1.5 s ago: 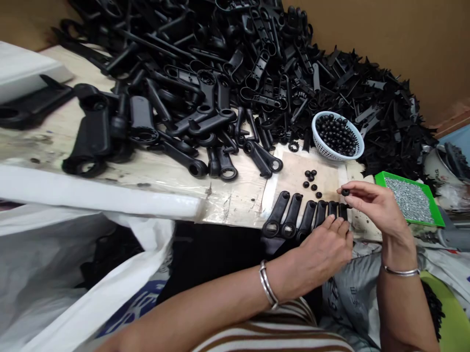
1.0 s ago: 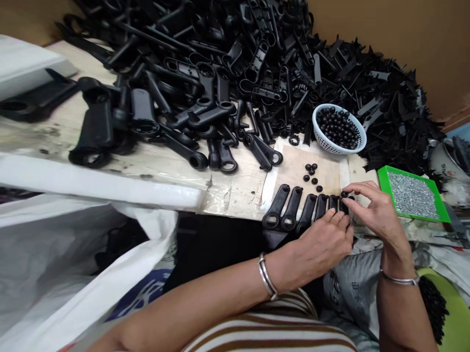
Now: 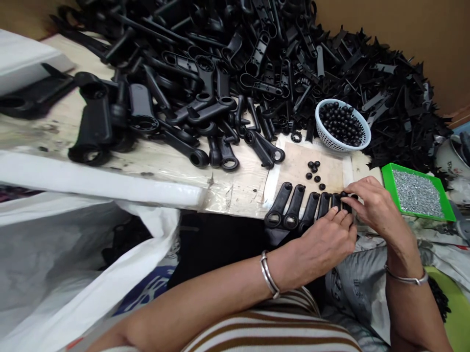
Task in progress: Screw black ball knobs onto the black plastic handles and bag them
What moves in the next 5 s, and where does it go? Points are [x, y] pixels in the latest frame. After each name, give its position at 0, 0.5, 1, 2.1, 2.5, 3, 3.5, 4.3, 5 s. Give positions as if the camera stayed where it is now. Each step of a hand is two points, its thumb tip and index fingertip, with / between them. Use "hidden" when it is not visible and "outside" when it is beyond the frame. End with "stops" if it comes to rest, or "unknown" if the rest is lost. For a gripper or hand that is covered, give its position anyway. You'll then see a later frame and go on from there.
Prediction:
black ball knob: [343, 195] [343, 194] [343, 194] [342, 196] [341, 196] [337, 181] [332, 168] [341, 174] [350, 180]
right hand: [344, 198]/[343, 197] [344, 198]/[338, 194] [345, 198]/[339, 194] [344, 199]/[338, 200] [344, 198]/[341, 201] [346, 200]/[345, 208] [350, 193]/[340, 190] [342, 167]/[333, 168] [346, 185]/[347, 177]

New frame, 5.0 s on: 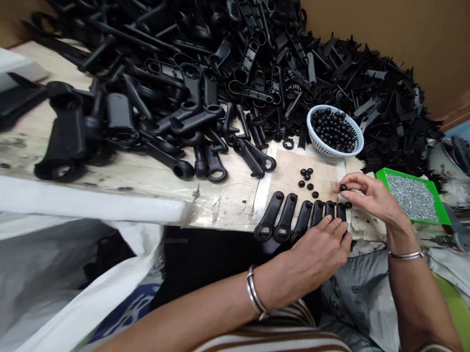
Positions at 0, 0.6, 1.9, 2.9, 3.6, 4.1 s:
black ball knob: [343, 188] [355, 197] [337, 202] stops
right hand: [340, 193]/[340, 185] [350, 202]/[352, 194] [340, 206]/[335, 200] [338, 207]/[330, 203] [338, 208]/[329, 195] [334, 207]/[331, 210]

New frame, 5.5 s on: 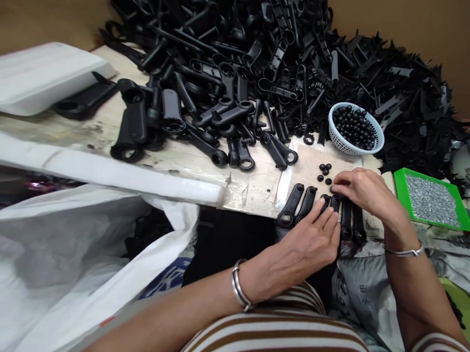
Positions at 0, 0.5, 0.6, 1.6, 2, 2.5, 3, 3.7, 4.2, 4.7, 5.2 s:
black ball knob: [333, 189] [353, 190] [351, 194] [341, 198] stops
right hand: [333, 187]/[334, 187] [355, 190]/[346, 186] [356, 196]/[348, 191] [343, 202]/[338, 194] [345, 203]/[337, 197] [344, 201]/[333, 201] [353, 201]/[345, 190] [342, 201]/[337, 199] [357, 202]/[351, 190] [342, 201]/[337, 196] [346, 195]/[340, 186]

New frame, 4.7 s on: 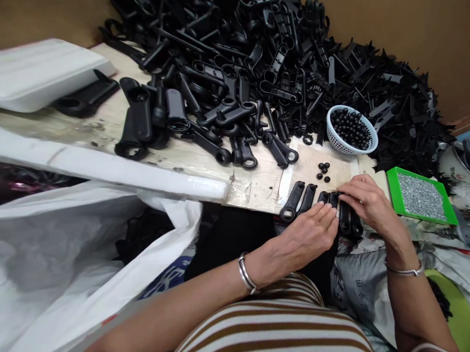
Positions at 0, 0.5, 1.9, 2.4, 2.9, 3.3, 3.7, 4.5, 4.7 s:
black ball knob: [327, 179] [327, 179] [332, 191] stops
left hand: [329, 226]/[337, 218] [330, 227]/[338, 217] [319, 226]/[326, 214] [320, 225]/[326, 214] [320, 224]/[325, 213] [319, 225]/[325, 213] [320, 225]/[326, 214] [319, 227]/[326, 215] [317, 227]/[327, 215]
right hand: [341, 197]/[335, 193] [343, 191]/[338, 183] [334, 195]/[332, 188] [333, 196]/[328, 191] [333, 195]/[328, 193] [333, 195]/[329, 187] [332, 196]/[327, 189] [354, 182]/[346, 178] [342, 174]/[334, 169]

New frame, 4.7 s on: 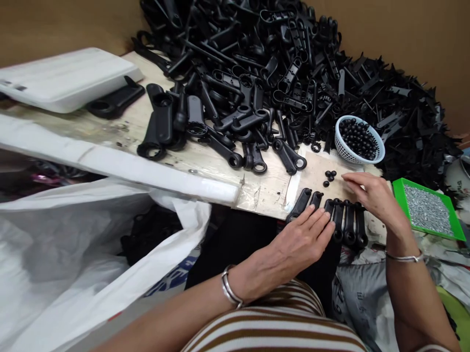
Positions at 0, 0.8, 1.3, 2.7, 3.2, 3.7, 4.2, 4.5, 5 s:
black ball knob: [333, 173] [351, 180] [345, 192] [323, 194] stops
black ball knob: [326, 184] [326, 184] [326, 184] [326, 184] [326, 183] [317, 188] [312, 191] stops
left hand: [322, 235]/[332, 224] [311, 226]/[319, 219] [311, 226]/[319, 218] [311, 226]/[319, 217] stops
right hand: [348, 183]/[340, 178] [350, 187]/[349, 175] [341, 198]/[340, 190] [334, 191]/[331, 183] [330, 187]/[326, 186] [314, 193]/[314, 188] [314, 192]/[316, 196] [318, 191]/[315, 196] [320, 192]/[310, 195]

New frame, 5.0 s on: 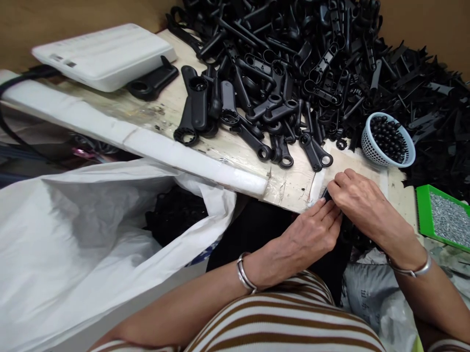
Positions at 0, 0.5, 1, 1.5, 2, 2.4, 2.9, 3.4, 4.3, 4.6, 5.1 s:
black ball knob: [336, 190] [335, 190] [336, 189] [337, 189] [337, 188] [336, 171] [340, 164] [348, 180] [339, 190] [337, 188] [334, 190]
right hand: [347, 193]/[335, 195] [339, 190]/[331, 192] [338, 191]/[334, 192] [335, 191]/[338, 194] [333, 193]/[337, 193] [358, 187]/[351, 181] [338, 168]/[334, 166] [348, 182]/[343, 177] [344, 191]/[338, 187] [341, 189]/[335, 185] [340, 191]/[331, 189]

